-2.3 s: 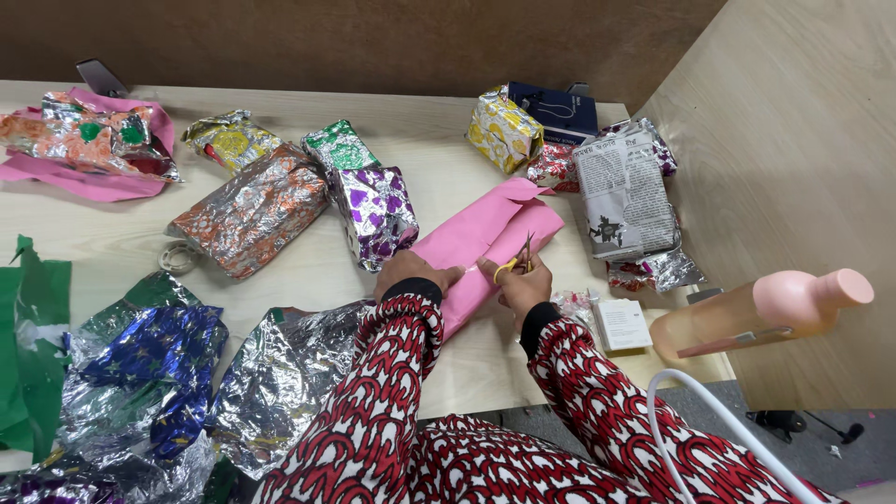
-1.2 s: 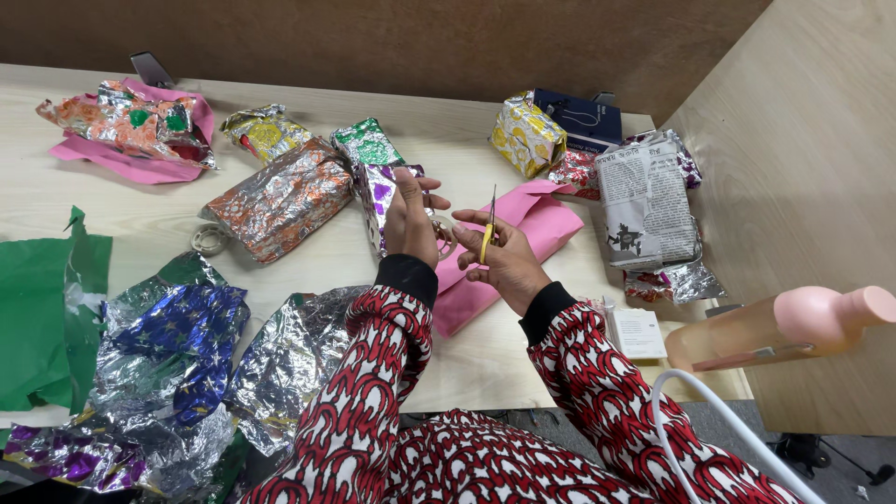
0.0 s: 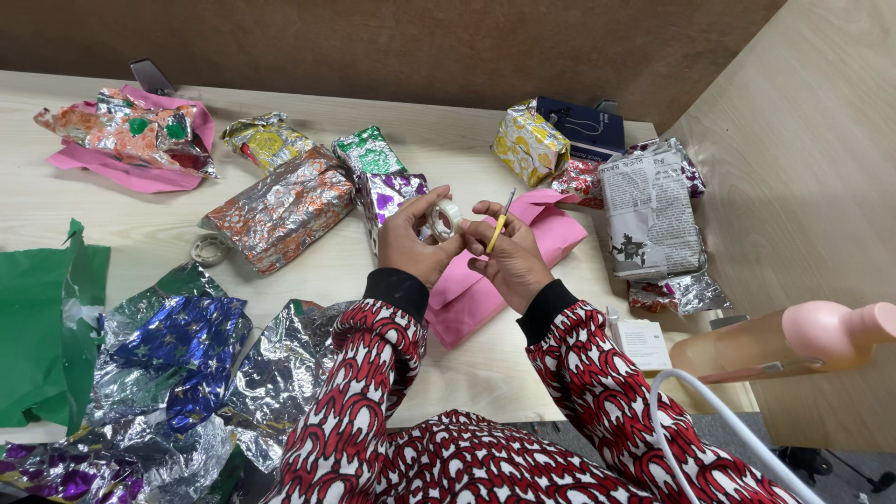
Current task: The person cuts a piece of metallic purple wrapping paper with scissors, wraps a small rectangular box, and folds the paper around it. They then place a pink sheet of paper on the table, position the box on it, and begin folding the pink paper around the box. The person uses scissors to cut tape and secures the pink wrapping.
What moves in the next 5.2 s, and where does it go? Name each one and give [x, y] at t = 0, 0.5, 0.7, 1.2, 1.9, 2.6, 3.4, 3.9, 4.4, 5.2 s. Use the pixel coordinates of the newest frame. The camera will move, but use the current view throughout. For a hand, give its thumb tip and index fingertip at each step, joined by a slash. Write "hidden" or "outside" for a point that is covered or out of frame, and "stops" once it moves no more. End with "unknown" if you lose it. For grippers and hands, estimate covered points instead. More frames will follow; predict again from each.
small yellow-handled scissors: [500, 224] [497, 225] [500, 224] [502, 224] [477, 235] [486, 228] [494, 221] [502, 232] [492, 228] [522, 225]
small roll of clear tape: [445, 220] [444, 222] [444, 219] [449, 228] [425, 247] [433, 238] [439, 216] [448, 227] [439, 225] [469, 220]
left hand: [465, 233]/[449, 189] [461, 232]/[451, 190] [463, 235]/[448, 190] [467, 239]/[456, 198] [448, 255]/[430, 215] [453, 248]/[437, 210] [459, 228]/[442, 189] [465, 237]/[458, 198] [452, 238]/[448, 195] [486, 233]/[469, 185]
right hand: [467, 225]/[476, 207] [466, 219]/[481, 216] [469, 225]/[481, 216] [470, 219]/[483, 221] [453, 230]/[458, 228] [456, 229]/[441, 214] [462, 218]/[449, 205] [470, 222]/[461, 215] [460, 217]/[458, 219] [495, 210]/[487, 211]

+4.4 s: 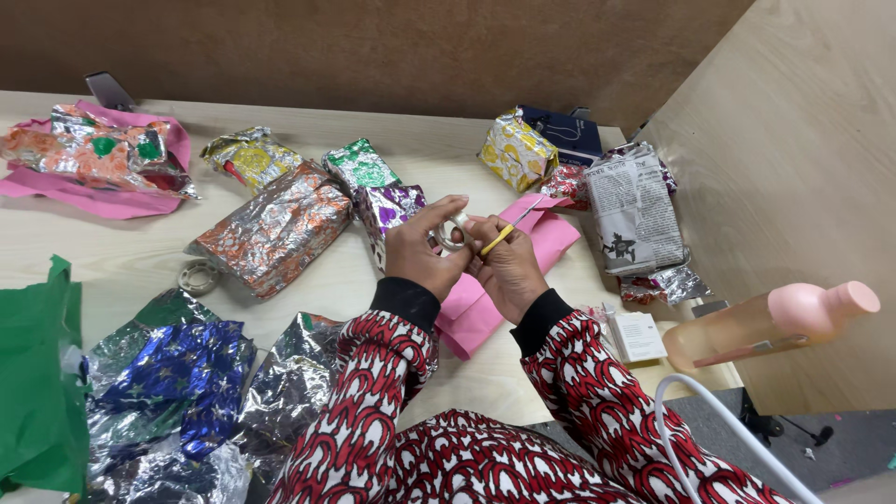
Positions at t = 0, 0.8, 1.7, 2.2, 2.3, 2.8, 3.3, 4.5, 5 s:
small yellow-handled scissors: [505, 232] [533, 228] [544, 221] [547, 223] [547, 222] [536, 218] [497, 205] [506, 220] [516, 222]
small roll of clear tape: [454, 232] [483, 225] [489, 218] [498, 223] [494, 223] [490, 220] [454, 213] [468, 222] [472, 216]
left hand: [469, 244]/[463, 202] [503, 238]/[485, 191] [511, 230]/[490, 185] [513, 234]/[505, 190] [513, 232]/[499, 190] [509, 235]/[492, 205] [440, 194]/[459, 201] [484, 217]/[469, 198] [488, 220]/[478, 200]
right hand: [474, 223]/[471, 225] [507, 214]/[498, 215] [518, 210]/[495, 205] [522, 211]/[514, 221] [517, 208]/[515, 218] [508, 215]/[501, 210] [461, 207]/[461, 196] [487, 226]/[481, 209] [494, 228]/[489, 204]

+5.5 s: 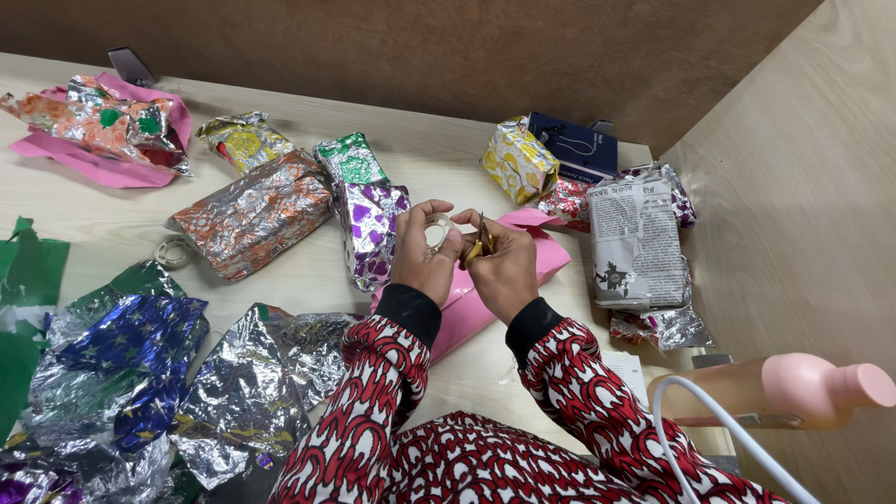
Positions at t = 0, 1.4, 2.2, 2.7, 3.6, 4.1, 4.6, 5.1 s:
small roll of clear tape: [438, 234] [400, 236] [417, 250] [422, 245] [429, 238] [428, 239] [428, 242] [425, 249]
left hand: [455, 234]/[446, 212] [411, 218]/[409, 208] [453, 262]/[423, 218] [453, 266]/[428, 218] [451, 260]/[433, 210] [441, 255]/[439, 213] [441, 257]/[434, 220] [437, 263]/[436, 226]
right hand: [459, 244]/[453, 219] [443, 224]/[425, 227] [450, 239]/[438, 236] [451, 242]/[437, 230] [452, 235]/[446, 235] [459, 230]/[450, 235] [455, 226]/[446, 234] [451, 228]/[448, 243]

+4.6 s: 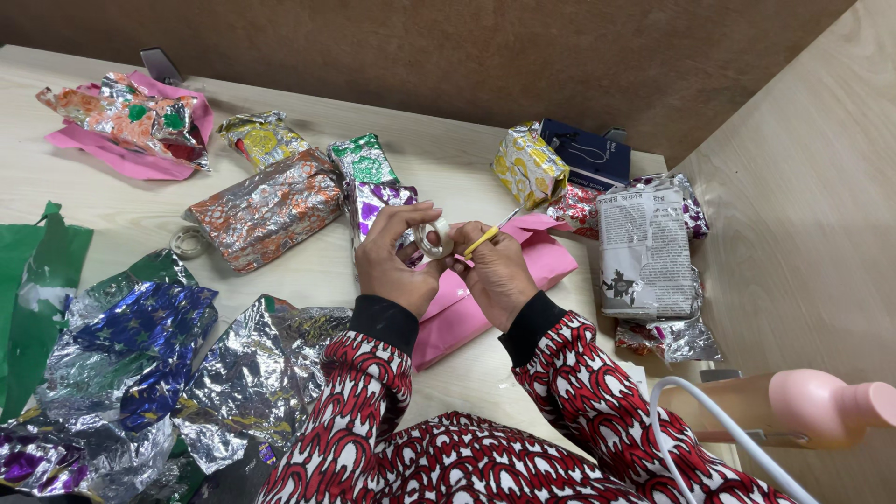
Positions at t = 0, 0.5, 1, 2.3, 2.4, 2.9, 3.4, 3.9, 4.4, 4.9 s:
small yellow-handled scissors: [490, 234] [487, 233] [489, 240] [488, 241] [490, 242] [477, 249] [468, 250] [464, 247] [455, 254] [462, 254]
small roll of clear tape: [434, 238] [432, 245] [435, 244] [430, 247] [433, 252] [424, 251] [415, 255] [412, 255] [412, 248] [426, 251]
left hand: [446, 252]/[441, 216] [443, 259]/[442, 221] [453, 261]/[441, 220] [443, 264]/[438, 221] [446, 267]/[441, 225] [443, 261]/[428, 226] [439, 269]/[424, 228] [417, 239]/[416, 229] [418, 230]/[421, 226] [421, 228]/[425, 227]
right hand: [461, 223]/[452, 231] [457, 225]/[454, 239] [459, 237]/[456, 234] [456, 237]/[452, 230] [460, 234]/[454, 230] [440, 242]/[438, 232] [428, 248]/[428, 247] [425, 242]/[424, 240] [421, 232]/[433, 231] [432, 232]/[435, 246]

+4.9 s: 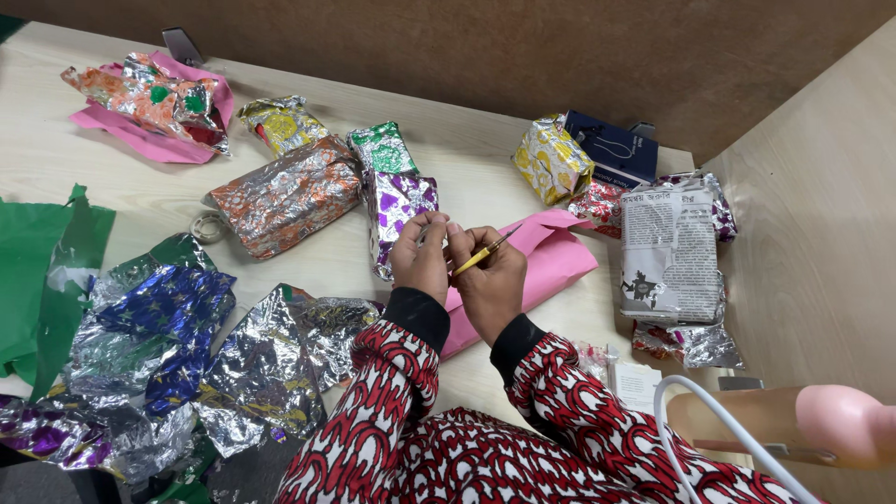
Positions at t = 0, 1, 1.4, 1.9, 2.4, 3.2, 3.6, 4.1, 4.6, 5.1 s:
small yellow-handled scissors: [482, 253] [482, 242] [488, 243] [496, 229] [503, 232] stops
small roll of clear tape: [444, 248] [431, 259] [444, 249] [440, 229] [443, 226] stops
left hand: [440, 223]/[444, 223] [428, 256]/[438, 217] [448, 258]/[441, 213] [467, 246]/[442, 195] [464, 250]/[452, 194] [468, 239]/[465, 187] [467, 241]/[459, 184] stops
right hand: [452, 229]/[454, 243] [449, 247]/[447, 243] [457, 240]/[446, 241] [458, 220]/[454, 230] [466, 221]/[462, 227] [470, 214]/[475, 232] [471, 218]/[464, 219] [472, 216]/[465, 225] [473, 219]/[473, 231] [470, 221]/[466, 229]

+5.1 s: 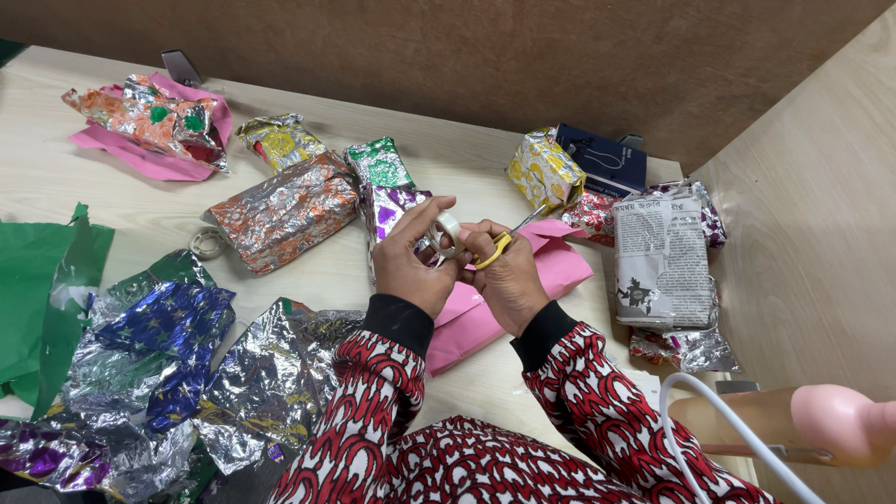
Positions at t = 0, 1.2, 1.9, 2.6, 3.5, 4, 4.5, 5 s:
small yellow-handled scissors: [503, 241] [496, 243] [482, 250] [487, 248] [488, 251] [480, 252] [423, 260] [417, 262]
small roll of clear tape: [445, 235] [442, 244] [436, 255] [439, 259] [439, 262] [428, 262] [376, 266] [376, 277]
left hand: [463, 255]/[455, 200] [459, 262]/[450, 211] [457, 274]/[443, 226] [463, 280]/[449, 228] [460, 273]/[439, 229] [446, 274]/[427, 229] [386, 257]/[377, 237] [387, 281]/[374, 253]
right hand: [466, 230]/[463, 238] [462, 232]/[463, 246] [453, 245]/[461, 257] [454, 243]/[460, 249] [463, 245]/[460, 250] [452, 244]/[440, 246] [381, 257]/[385, 249] [382, 263]/[390, 263]

